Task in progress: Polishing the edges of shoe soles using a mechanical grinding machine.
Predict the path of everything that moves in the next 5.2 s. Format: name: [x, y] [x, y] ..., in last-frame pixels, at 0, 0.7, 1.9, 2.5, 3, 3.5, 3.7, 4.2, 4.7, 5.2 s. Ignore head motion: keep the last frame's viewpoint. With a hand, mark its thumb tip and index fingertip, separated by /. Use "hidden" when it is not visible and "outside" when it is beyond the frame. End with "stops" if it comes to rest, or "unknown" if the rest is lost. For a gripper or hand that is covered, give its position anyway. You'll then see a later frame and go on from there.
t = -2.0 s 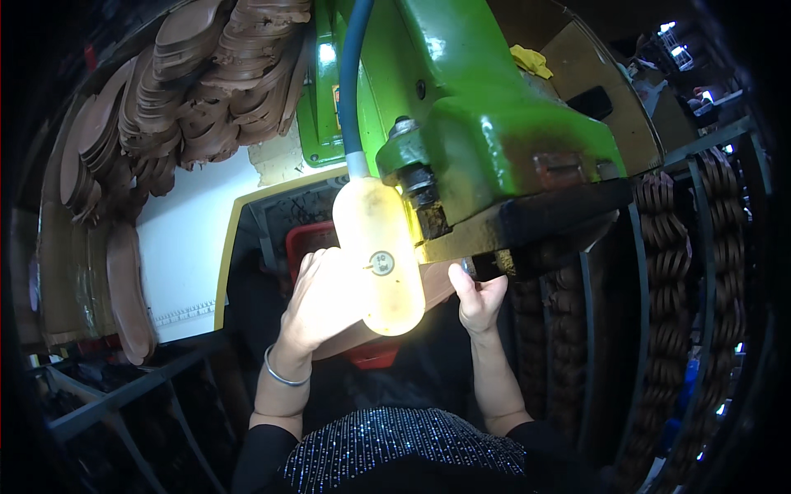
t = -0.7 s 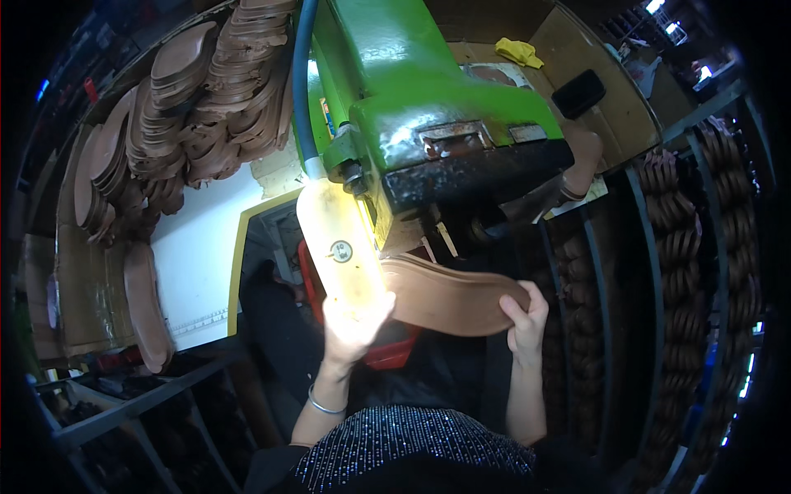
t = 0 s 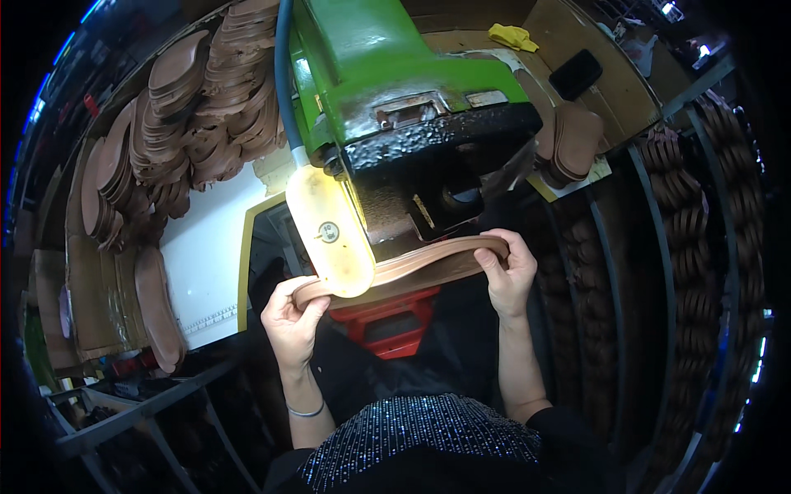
brown shoe sole: [402, 266] [400, 272] [338, 308] [352, 295] [417, 268] [352, 318] [370, 324] [317, 300] [427, 265] [546, 114]
left hand: [326, 295]/[313, 277] [318, 284]/[310, 269] [286, 317]/[270, 309] [312, 323]/[286, 310] [344, 268]/[325, 253] [305, 340]/[290, 333] [353, 356]/[342, 338] [313, 323]/[333, 319] [380, 308]/[379, 290] [173, 323]/[148, 331]
right hand: [475, 248]/[485, 234] [477, 212]/[480, 203] [408, 251]/[416, 227] [434, 251]/[435, 238] [489, 230]/[490, 224] [399, 255]/[407, 228] [381, 262]/[386, 241] [395, 306]/[392, 310] [423, 338]/[428, 312] [551, 142]/[545, 130]

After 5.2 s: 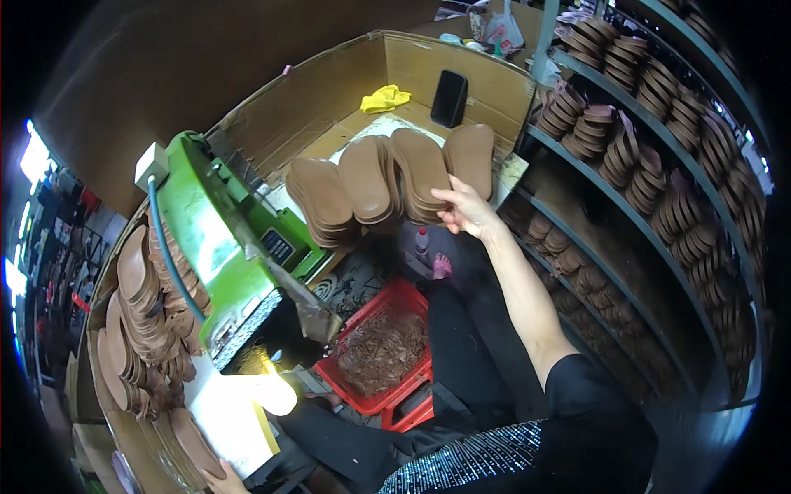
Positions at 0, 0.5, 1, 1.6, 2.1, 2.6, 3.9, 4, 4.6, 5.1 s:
brown shoe sole: [195, 445] [343, 408] [394, 379] [401, 351] [335, 393] [380, 352] [348, 393] [335, 406] [350, 383] [340, 392]
left hand: [219, 463]/[201, 475] [350, 441]/[319, 417] [368, 361]/[366, 357] [371, 371]/[351, 355] [323, 419]/[311, 404] [346, 373]/[335, 360] [329, 400]/[320, 391] [327, 407]/[316, 401] [348, 375]/[339, 368] [345, 384]/[337, 372]
right hand: [435, 190]/[431, 180] [405, 351]/[396, 341] [442, 416]/[433, 396] [477, 297]/[474, 278] [416, 320]/[407, 300] [453, 274]/[451, 255] [403, 326]/[397, 296] [381, 341]/[372, 318] [386, 330]/[388, 319] [365, 347]/[367, 328]

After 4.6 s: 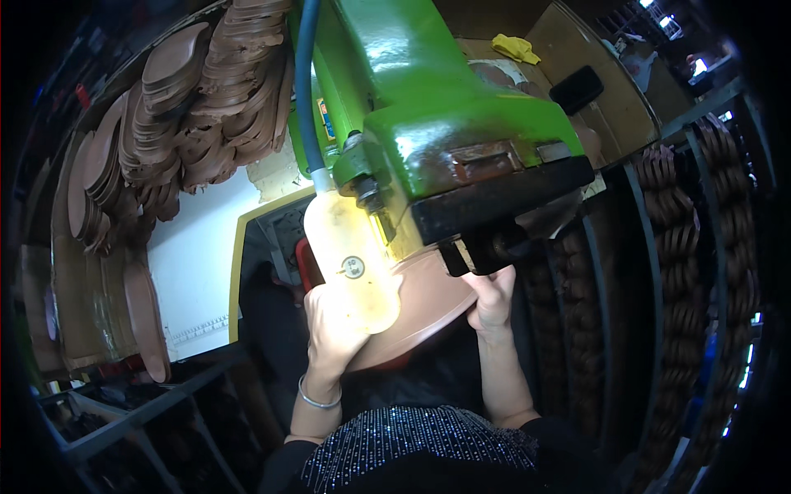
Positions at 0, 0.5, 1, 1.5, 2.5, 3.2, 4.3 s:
brown shoe sole: [414, 309] [402, 316] [394, 344] [416, 329] [470, 303] [375, 305] [371, 306]
left hand: [390, 292]/[384, 279] [381, 301]/[379, 282] [364, 306]/[367, 292] [377, 309]/[376, 296] [405, 299]/[388, 272] [327, 310]/[311, 297] [364, 288]/[334, 271]
right hand: [462, 263]/[466, 252] [435, 270]/[444, 249] [412, 282]/[412, 251] [418, 270]/[422, 261] [551, 262]/[552, 244] [455, 272]/[458, 246] [447, 263]/[453, 234]

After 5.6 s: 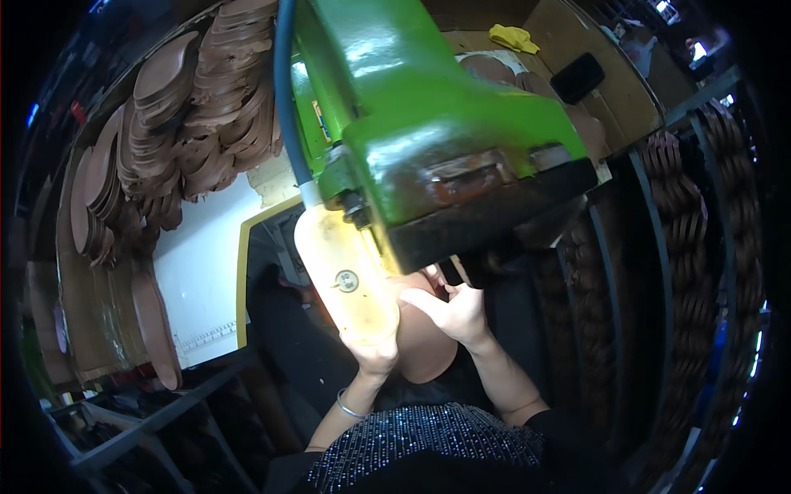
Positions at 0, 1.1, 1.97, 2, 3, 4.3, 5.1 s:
brown shoe sole: [420, 327] [526, 255] hidden hidden hidden hidden hidden
brown shoe sole: [156, 326] [156, 326] [160, 317] [164, 314] [428, 327] [387, 301] [408, 292]
left hand: [393, 304]/[374, 285] [461, 297]/[459, 278] [190, 341]/[159, 340] [193, 336]/[162, 337] [389, 307]/[385, 292] [345, 315]/[339, 293] [381, 302]/[371, 283]
right hand: [406, 295]/[429, 256] [521, 283]/[541, 259] [631, 422]/[610, 401] [621, 427]/[603, 406] [479, 331]/[486, 290] [514, 203]/[509, 180] [548, 204]/[525, 189]

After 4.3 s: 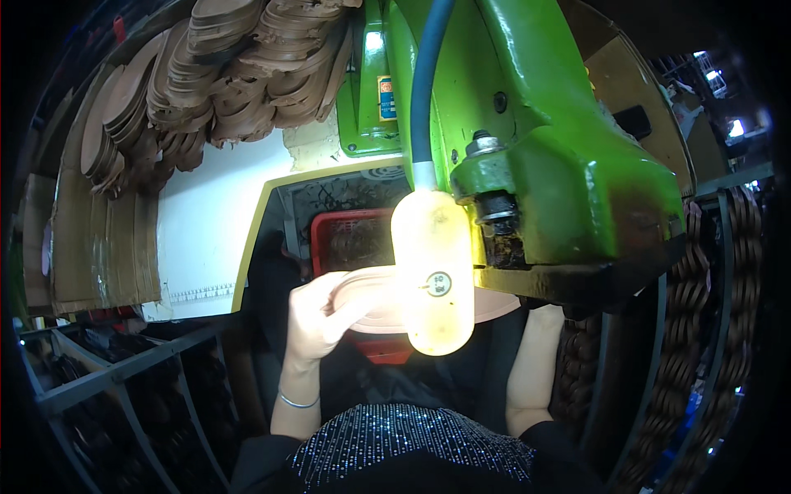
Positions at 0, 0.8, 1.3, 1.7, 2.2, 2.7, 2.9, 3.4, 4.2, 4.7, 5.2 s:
brown shoe sole: [420, 300] [429, 297] [386, 325] [405, 353] [469, 342] [489, 315] [475, 308] [376, 323] [466, 317] [435, 347] [468, 343]
left hand: [366, 303]/[363, 279] [407, 298]/[400, 276] [295, 319]/[296, 303] [371, 361]/[371, 332] [446, 300]/[442, 280] [419, 314]/[407, 277] [401, 306]/[392, 275] [316, 332]/[308, 319] [400, 287]/[395, 273] [364, 321]/[348, 322] [430, 304]/[423, 286]
right hand: [550, 231]/[549, 207] [574, 239]/[555, 218] [487, 273]/[490, 243] [432, 281]/[446, 246] [457, 386]/[456, 366] [559, 289]/[560, 277] [552, 270]/[557, 252] [474, 277]/[465, 260] [502, 270]/[506, 254] [433, 289]/[435, 269] [450, 288]/[459, 276]

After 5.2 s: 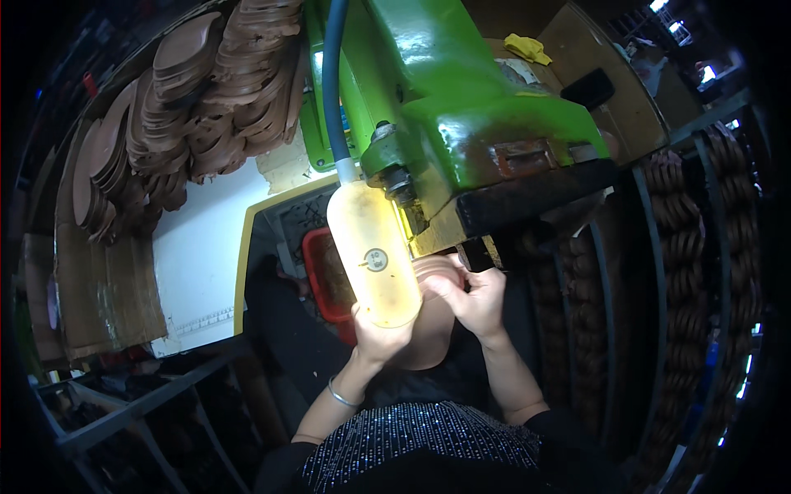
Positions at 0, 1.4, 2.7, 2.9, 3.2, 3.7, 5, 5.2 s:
brown shoe sole: [426, 315] [559, 126] hidden hidden hidden hidden hidden hidden
brown shoe sole: hidden outside [434, 320] [448, 309] [462, 314] [432, 292] [438, 317] [459, 313]
left hand: [415, 296]/[405, 279] [279, 8]/outside [426, 291]/[419, 271] [452, 265]/[445, 252] [416, 292]/[407, 277] [373, 303]/[366, 277] [407, 300]/[398, 279] [410, 300]/[399, 272]
right hand: [430, 277]/[437, 264] [576, 168]/[575, 158] [443, 353]/[442, 321] [432, 372]/[431, 331] [497, 341]/[502, 302] [534, 256]/[525, 231] [448, 369]/[447, 349] [512, 334]/[513, 317]

